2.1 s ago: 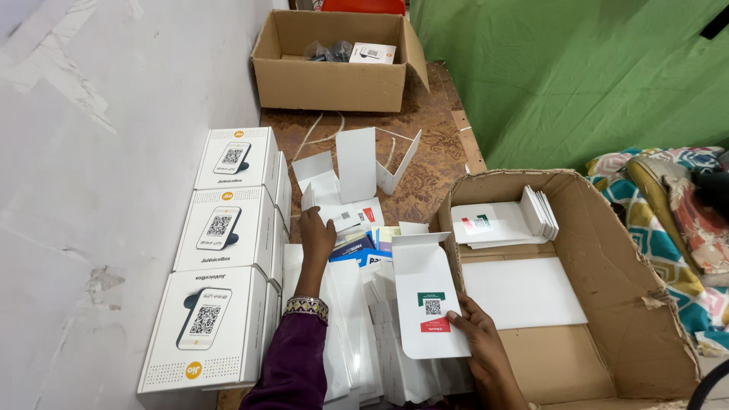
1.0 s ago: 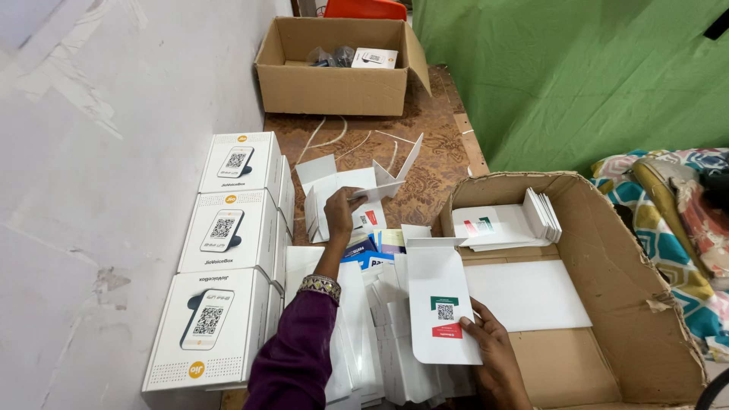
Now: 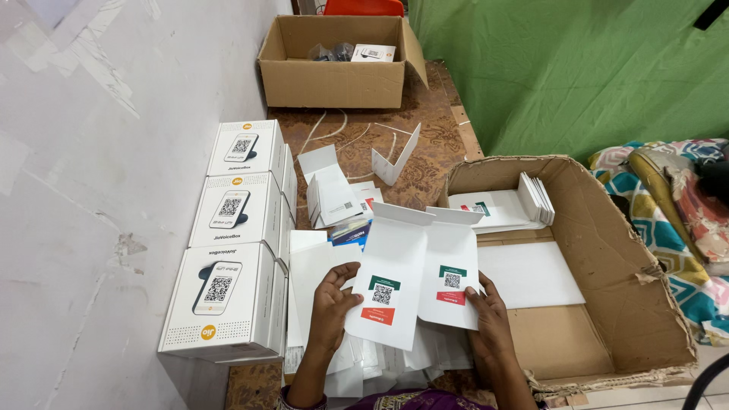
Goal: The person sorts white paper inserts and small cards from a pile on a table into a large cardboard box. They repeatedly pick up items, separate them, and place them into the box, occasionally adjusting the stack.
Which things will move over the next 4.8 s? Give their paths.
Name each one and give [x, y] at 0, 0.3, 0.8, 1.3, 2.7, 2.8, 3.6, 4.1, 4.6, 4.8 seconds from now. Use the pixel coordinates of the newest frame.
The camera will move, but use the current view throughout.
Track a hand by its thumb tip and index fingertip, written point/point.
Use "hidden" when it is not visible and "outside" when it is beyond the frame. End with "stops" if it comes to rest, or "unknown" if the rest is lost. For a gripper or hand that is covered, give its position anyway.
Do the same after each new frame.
stack of white folded QR inserts: [451, 271] [452, 270] [426, 274] [436, 263] [445, 270] [444, 269] [440, 267] stops
white folded QR insert with orange-red label: [388, 277] [411, 274] [422, 271] [435, 261] [443, 268] [442, 267] [439, 265] stops
white folded QR insert with red label: [398, 158] [398, 158] [398, 158] [398, 158] [397, 192] [391, 206] [390, 200] [390, 199] [357, 198] [374, 239]
left hand: [361, 297]/[358, 266] [382, 296]/[383, 266] [399, 291]/[391, 263] [385, 237]/[382, 224] [371, 181]/[357, 186] [367, 191]/[352, 192] [393, 206]/[390, 215] [394, 207]/[393, 206] [340, 223]/[342, 221] [345, 257]/[353, 258]
right hand: [467, 290]/[473, 274] [455, 289]/[459, 271] [440, 293]/[446, 274] [453, 284]/[459, 266] [462, 288]/[469, 273] [460, 287]/[467, 272] [459, 285]/[465, 271] stops

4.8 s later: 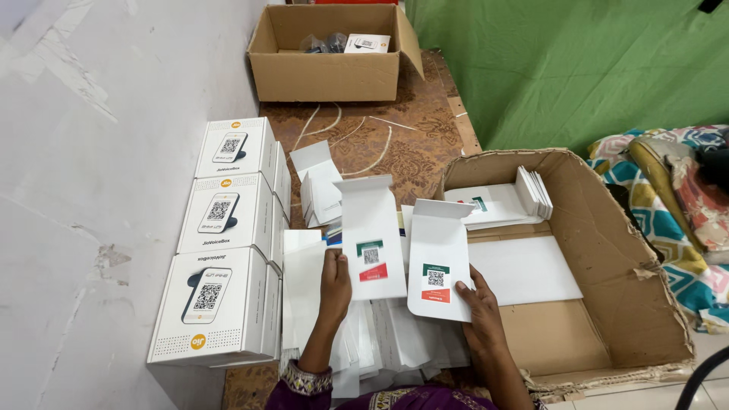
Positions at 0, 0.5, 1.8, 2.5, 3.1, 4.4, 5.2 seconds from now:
white folded QR insert with red label: [371, 239] [426, 263] [428, 262] [427, 260] [426, 260] [425, 257] [429, 263]
white folded QR insert with orange-red label: hidden hidden [310, 196] [310, 191] [315, 190] [313, 192] [346, 222]
white folded QR insert: hidden hidden hidden hidden hidden [310, 164] [266, 118]
white folded insert with small gray code: [319, 177] [319, 177] [319, 177] [319, 177] [330, 174] [331, 176] [360, 177]
left hand: [342, 256]/[350, 257] [397, 284]/[395, 269] [340, 208]/[319, 200] [317, 192]/[304, 195] [318, 196]/[309, 199] [311, 206]/[309, 199] [314, 173]/[308, 168]

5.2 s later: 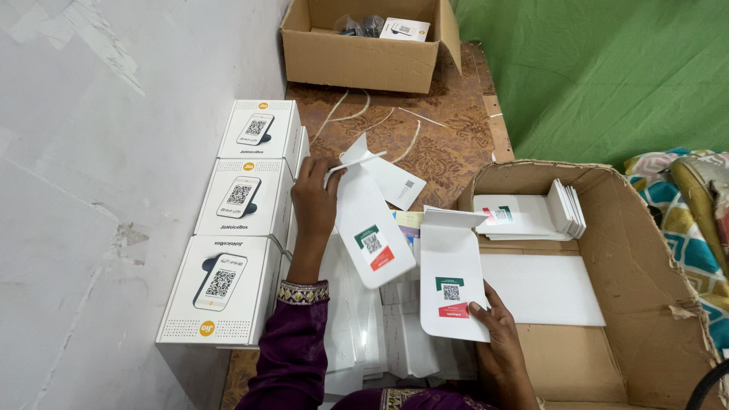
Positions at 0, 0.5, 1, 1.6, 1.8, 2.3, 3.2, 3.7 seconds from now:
white folded QR insert with orange-red label: [370, 225] [379, 261] [379, 240] [380, 243] [393, 261] [407, 287] [452, 272] [450, 275]
white folded QR insert: [360, 210] [372, 254] [366, 282] [366, 282] [366, 282] [366, 282] [366, 282] [388, 227]
left hand: [342, 172]/[336, 166] [353, 226]/[335, 205] [376, 263]/[372, 274] [353, 262]/[355, 268] [362, 277]/[363, 285] [369, 287]/[371, 295] [406, 262]/[409, 265] [413, 244]/[383, 222]

